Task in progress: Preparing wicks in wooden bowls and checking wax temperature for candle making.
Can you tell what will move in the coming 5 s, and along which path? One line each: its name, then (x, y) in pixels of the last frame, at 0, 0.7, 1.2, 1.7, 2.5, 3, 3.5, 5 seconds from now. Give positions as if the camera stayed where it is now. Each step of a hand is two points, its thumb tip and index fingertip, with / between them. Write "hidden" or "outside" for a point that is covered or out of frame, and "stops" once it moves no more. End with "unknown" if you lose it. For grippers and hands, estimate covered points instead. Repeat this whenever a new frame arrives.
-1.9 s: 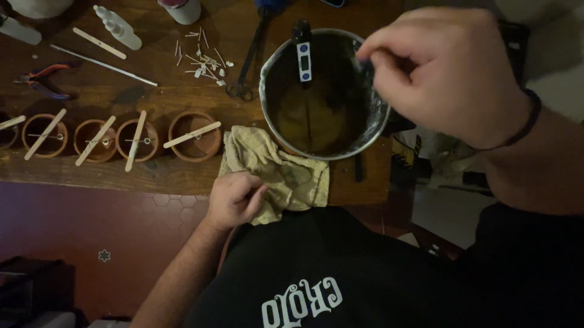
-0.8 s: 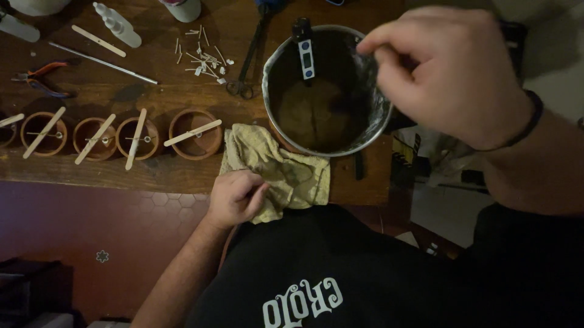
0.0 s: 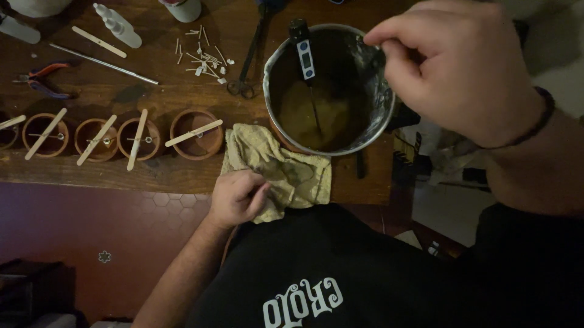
metal stirring spoon with black head: (367, 69) (361, 78) (363, 62) (357, 80) (347, 93) stops
right hand: (382, 39)/(367, 42) (380, 47)/(363, 49) (375, 41)/(358, 44) (372, 60)/(350, 63) unknown

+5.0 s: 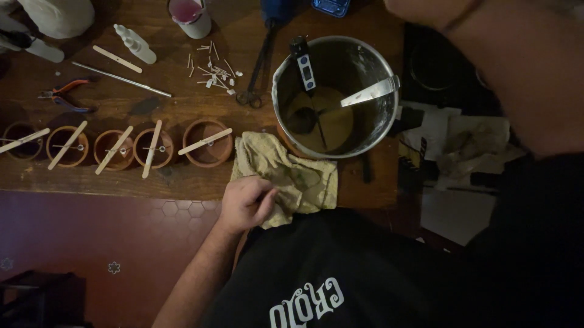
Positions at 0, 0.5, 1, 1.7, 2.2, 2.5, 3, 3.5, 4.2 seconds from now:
left hand: (276, 193)/(274, 190) (274, 191)/(270, 193) (290, 197)/(287, 186) (90, 213)/(107, 214) outside/(32, 200) (31, 190)/(15, 159) (52, 200)/(51, 167) (53, 229)/(51, 221) (13, 182)/(40, 185)

